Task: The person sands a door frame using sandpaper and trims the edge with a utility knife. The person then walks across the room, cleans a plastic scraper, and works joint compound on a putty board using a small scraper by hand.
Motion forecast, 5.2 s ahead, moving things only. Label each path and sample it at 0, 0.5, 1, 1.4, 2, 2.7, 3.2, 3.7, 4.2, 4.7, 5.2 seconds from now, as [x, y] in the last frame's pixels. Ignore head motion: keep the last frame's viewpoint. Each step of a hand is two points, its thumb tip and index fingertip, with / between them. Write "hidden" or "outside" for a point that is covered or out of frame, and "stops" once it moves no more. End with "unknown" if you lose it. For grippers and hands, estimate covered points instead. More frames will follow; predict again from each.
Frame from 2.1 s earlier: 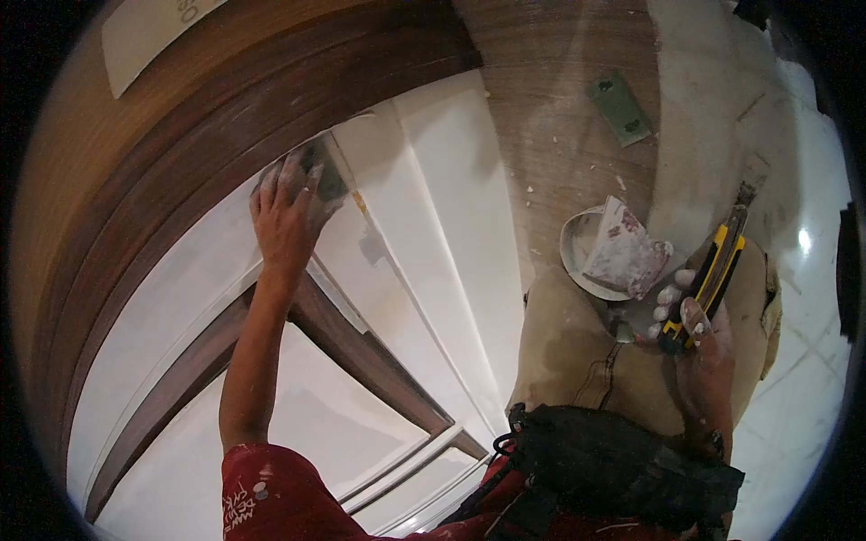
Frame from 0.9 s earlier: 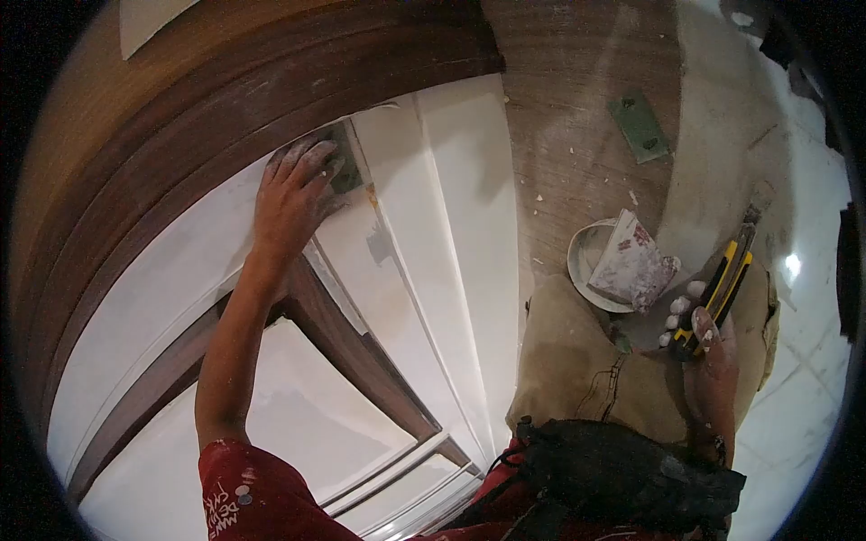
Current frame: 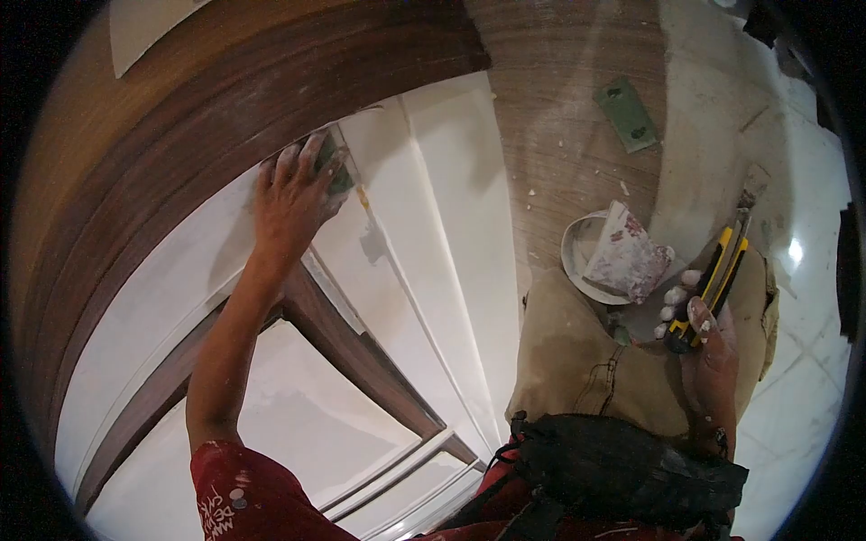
yellow and black utility knife: [719, 275] [718, 271] [714, 276] [549, 196] [385, 190] [424, 179] [441, 184] [439, 186] [450, 181] [490, 149] [633, 240]
left hand: [334, 198]/[336, 159] [334, 200]/[327, 145] [333, 201]/[322, 151] [330, 200]/[320, 159] [328, 200]/[318, 164] [331, 200]/[317, 163] [330, 200]/[319, 165] [328, 201]/[318, 169] [334, 205]/[319, 165] [333, 187]/[334, 159] [346, 177]/[344, 158]
right hand: [702, 298]/[686, 276] [700, 294]/[686, 276] [696, 299]/[685, 279] [561, 223]/[563, 192] [400, 221]/[390, 195] [449, 231]/[432, 169] [465, 226]/[454, 156] [455, 224]/[452, 146] [477, 226]/[471, 149] [519, 147]/[513, 116] [683, 291]/[658, 212]

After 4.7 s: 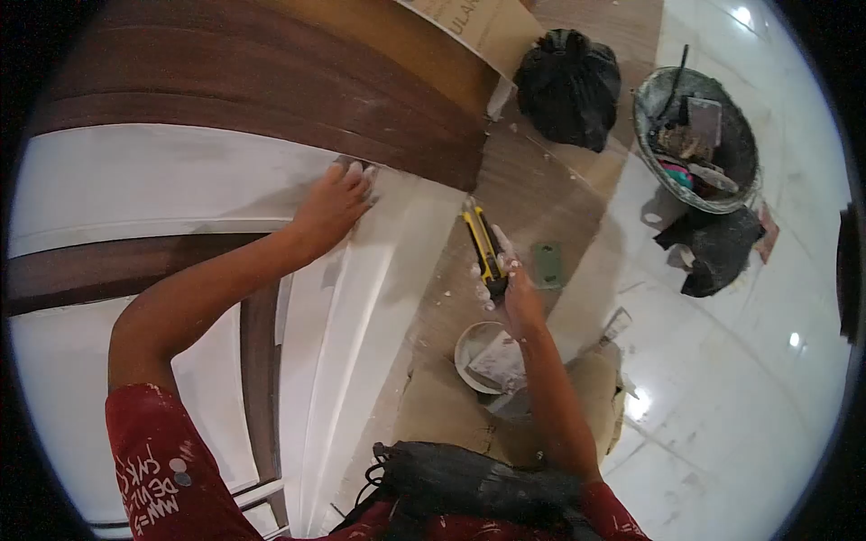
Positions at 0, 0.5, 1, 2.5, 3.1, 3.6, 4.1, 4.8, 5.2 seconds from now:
yellow and black utility knife: [483, 249] [555, 318] [407, 473] outside outside [329, 536] [344, 518] [456, 326] [616, 306]
left hand: [354, 211]/[366, 193] [370, 211]/[376, 197] outside outside outside/[328, 539] outside outside/[338, 533] [376, 313]/[388, 310] [476, 303]/[469, 290]
right hand: [509, 255]/[500, 237] [581, 340]/[567, 310] [480, 453]/[476, 414] outside/[376, 536] outside/[362, 540] outside/[346, 528] [382, 531]/[373, 507] [450, 345]/[457, 330] [605, 301]/[602, 299]

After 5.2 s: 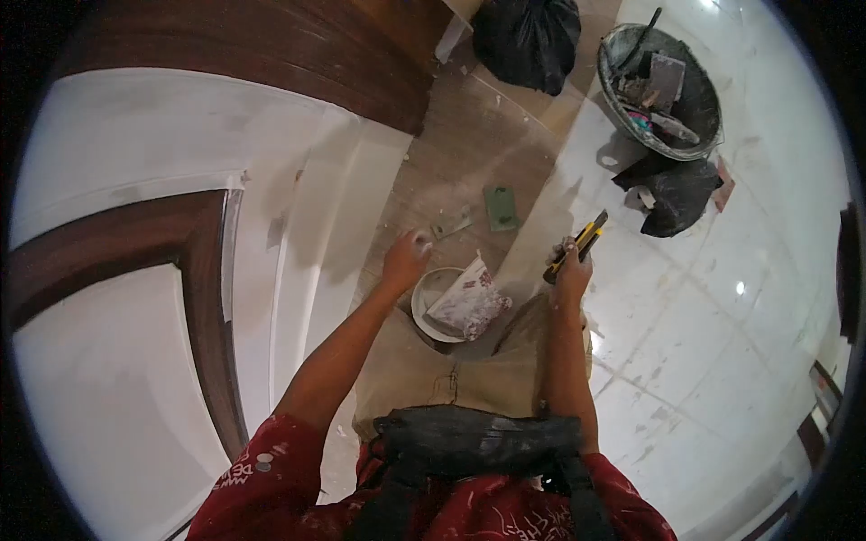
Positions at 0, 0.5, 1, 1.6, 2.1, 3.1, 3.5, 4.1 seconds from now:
yellow and black utility knife: [579, 245] [563, 235] stops
green plastic scraper: [455, 225] [447, 213] [384, 200] [474, 214] [478, 211] [366, 175] [311, 124] [316, 133]
left hand: [432, 249]/[422, 236] [439, 222]/[428, 205] [373, 210]/[367, 191] [466, 217]/[464, 214] [471, 217]/[469, 213] [345, 199]/[350, 178] [279, 153]/[291, 129] [287, 159]/[299, 134]
right hand: [568, 240]/[563, 238] [554, 235]/[549, 236] [553, 239]/[546, 246] stops

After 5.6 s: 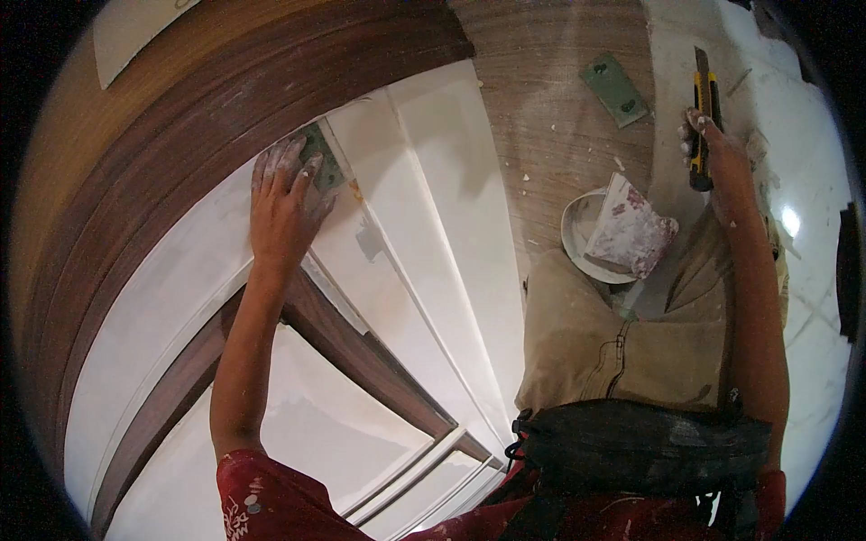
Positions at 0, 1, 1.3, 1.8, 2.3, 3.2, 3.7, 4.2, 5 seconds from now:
yellow and black utility knife: [704, 115] [703, 115] [704, 115] [704, 115] [703, 117] [370, 164] [349, 148] [351, 149] [344, 147]
right hand: [691, 112]/[684, 129] [695, 110]/[688, 137] [693, 113]/[688, 131] [696, 113]/[687, 131] [693, 116]/[689, 134] [371, 180]/[381, 160] [342, 159]/[357, 142] [342, 157]/[357, 136] [334, 155]/[354, 126]

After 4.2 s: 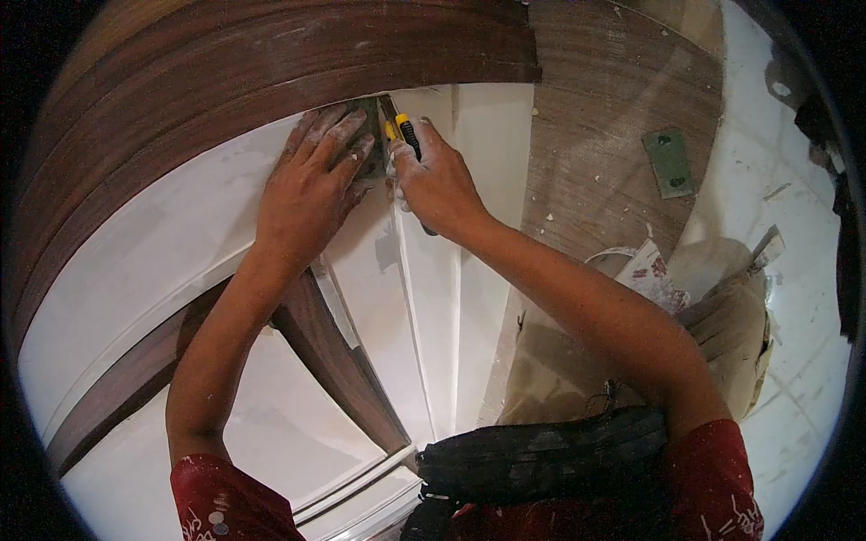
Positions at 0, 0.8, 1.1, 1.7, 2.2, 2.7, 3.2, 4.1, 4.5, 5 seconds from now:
yellow and black utility knife: [405, 142] [401, 138] [404, 139] [403, 164] [408, 205] [405, 218] [469, 269] [403, 131] [405, 149] [410, 210]
right hand: [396, 149]/[412, 130] [392, 144]/[416, 117] [397, 149]/[412, 131] [394, 173]/[415, 150] [399, 227]/[421, 193] [396, 227]/[417, 203] [459, 277]/[474, 266] [394, 134]/[405, 131] [394, 156]/[411, 148] [400, 221]/[416, 199]

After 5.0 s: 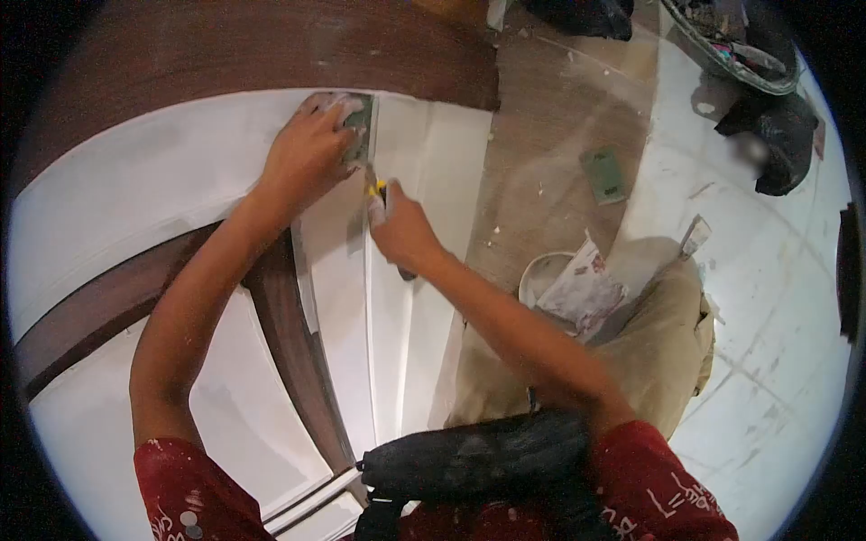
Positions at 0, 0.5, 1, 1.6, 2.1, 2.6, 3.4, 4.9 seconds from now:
yellow and black utility knife: [382, 199] [402, 135] [389, 132] [390, 129] [386, 164] [386, 223] [575, 197] [585, 177]
green plastic scraper: [357, 127] [358, 124] [359, 123] [360, 125] [357, 128] [358, 129] [545, 182] hidden
left hand: [347, 162]/[358, 130] [348, 166]/[355, 134] [349, 161]/[356, 132] [346, 165]/[356, 134] [345, 155]/[351, 129] [346, 176]/[355, 129] [525, 226]/[514, 200] [456, 170]/[460, 166]
right hand: [373, 205]/[387, 191] [396, 140]/[403, 144] [383, 132]/[391, 131] [380, 127]/[391, 127] [373, 165]/[386, 168] [378, 228]/[388, 224] [560, 185]/[574, 165] [571, 182]/[580, 172]

